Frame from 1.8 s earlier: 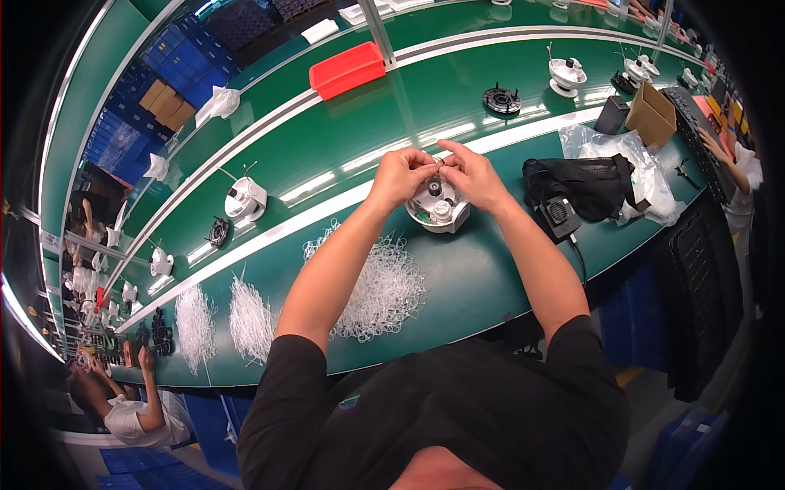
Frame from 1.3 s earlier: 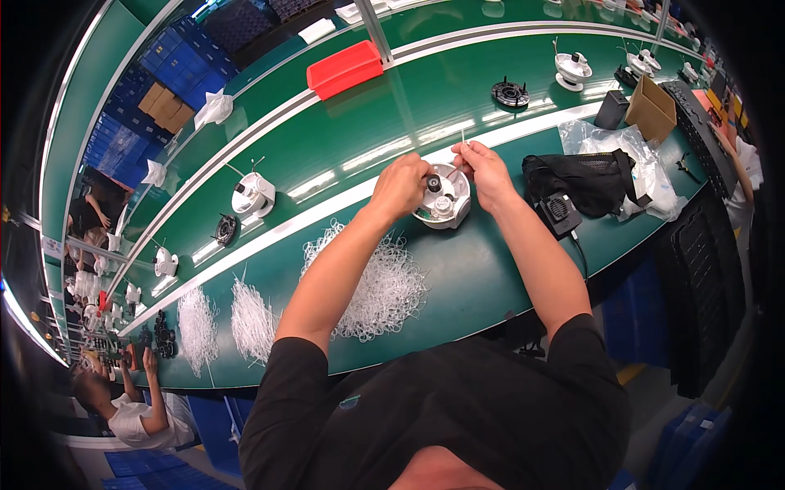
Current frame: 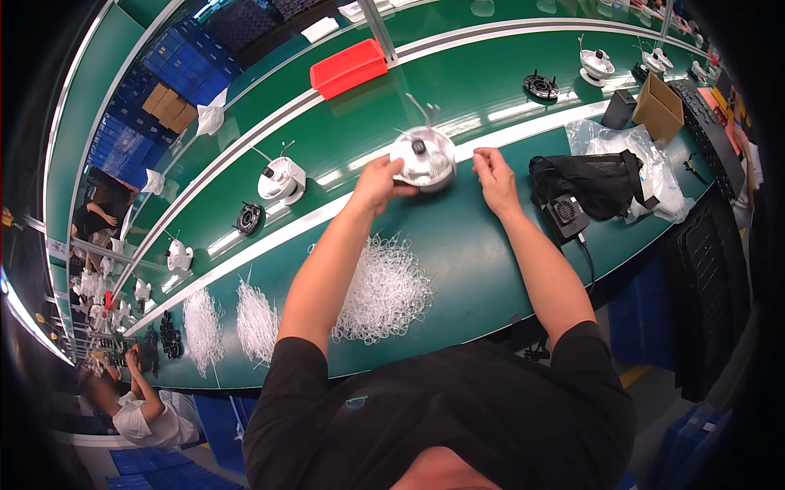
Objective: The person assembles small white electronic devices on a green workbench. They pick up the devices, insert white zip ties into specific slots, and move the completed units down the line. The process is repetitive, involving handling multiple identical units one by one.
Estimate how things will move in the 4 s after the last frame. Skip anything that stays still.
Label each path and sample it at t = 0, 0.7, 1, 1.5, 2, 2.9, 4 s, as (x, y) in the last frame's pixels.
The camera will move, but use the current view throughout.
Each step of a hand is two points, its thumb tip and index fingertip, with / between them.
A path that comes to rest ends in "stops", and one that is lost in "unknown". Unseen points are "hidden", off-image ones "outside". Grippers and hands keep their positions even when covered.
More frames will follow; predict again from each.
white round electronic device: (423, 159) (396, 124) stops
white round electronic device: (281, 181) (281, 181) (281, 181) (281, 181) (281, 181) (364, 151) (427, 230)
left hand: (402, 160)/(409, 164) (385, 238)/(377, 226) (379, 237)/(374, 226) (379, 233)/(373, 229) (382, 216)/(375, 213) (359, 162)/(366, 163) (399, 170)/(398, 164)
right hand: (476, 156)/(476, 154) (464, 172)/(465, 171) (462, 173)/(464, 172) (462, 174)/(464, 172) (463, 175)/(464, 173) (434, 159)/(435, 147) (430, 168)/(425, 169)

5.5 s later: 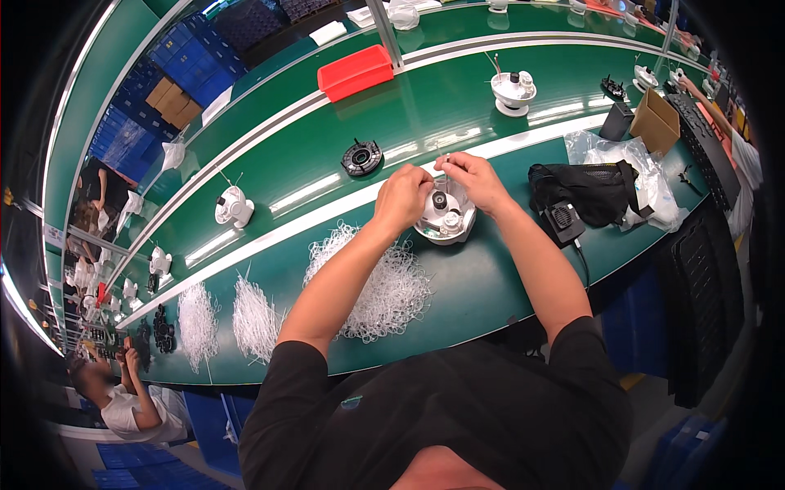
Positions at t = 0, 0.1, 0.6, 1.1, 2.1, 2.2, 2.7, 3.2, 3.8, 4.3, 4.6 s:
white round electronic device: (444, 211) (444, 209) (447, 206) (449, 206) (458, 205) (460, 204) (465, 201) (465, 199) (459, 204) (437, 149) (400, 111)
left hand: (429, 186)/(427, 182) (430, 191)/(427, 188) (428, 190)/(424, 187) (426, 196)/(416, 180) (441, 194)/(448, 185) (440, 190)/(446, 183) (433, 188)/(432, 184) (427, 188)/(428, 185) (420, 184)/(413, 181) (404, 168)/(409, 170) (373, 133)/(377, 146)
right hand: (445, 165)/(439, 168) (449, 162)/(441, 168) (446, 172)/(445, 176) (452, 166)/(445, 172) (456, 183)/(448, 185) (460, 178)/(453, 181) (462, 169)/(455, 177) (448, 176)/(446, 176) (448, 189)/(449, 183) (473, 166)/(471, 166) (460, 180)/(461, 177)

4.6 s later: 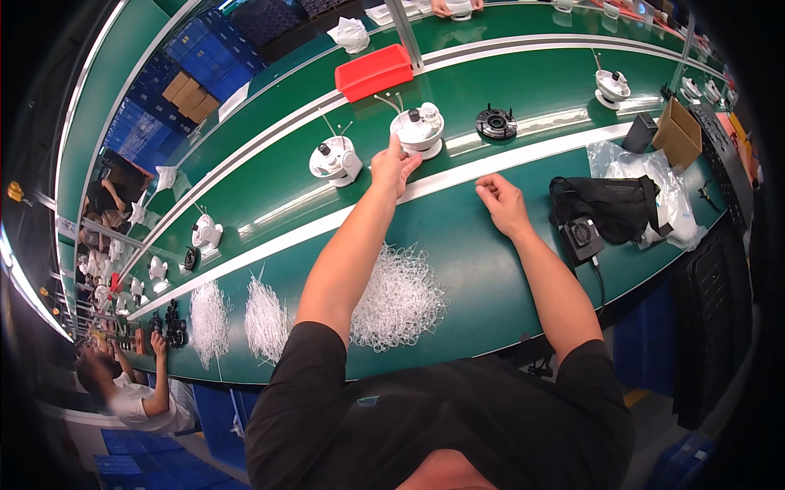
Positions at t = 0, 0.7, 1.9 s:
white round electronic device: (417, 130) (451, 142) (451, 142)
white round electronic device: (335, 160) (345, 148) (455, 220)
left hand: (390, 137)/(394, 149) (316, 155)/(326, 164) (435, 228)/(445, 219)
right hand: (478, 188)/(479, 185) (474, 192)/(476, 190) (460, 183)/(456, 179)

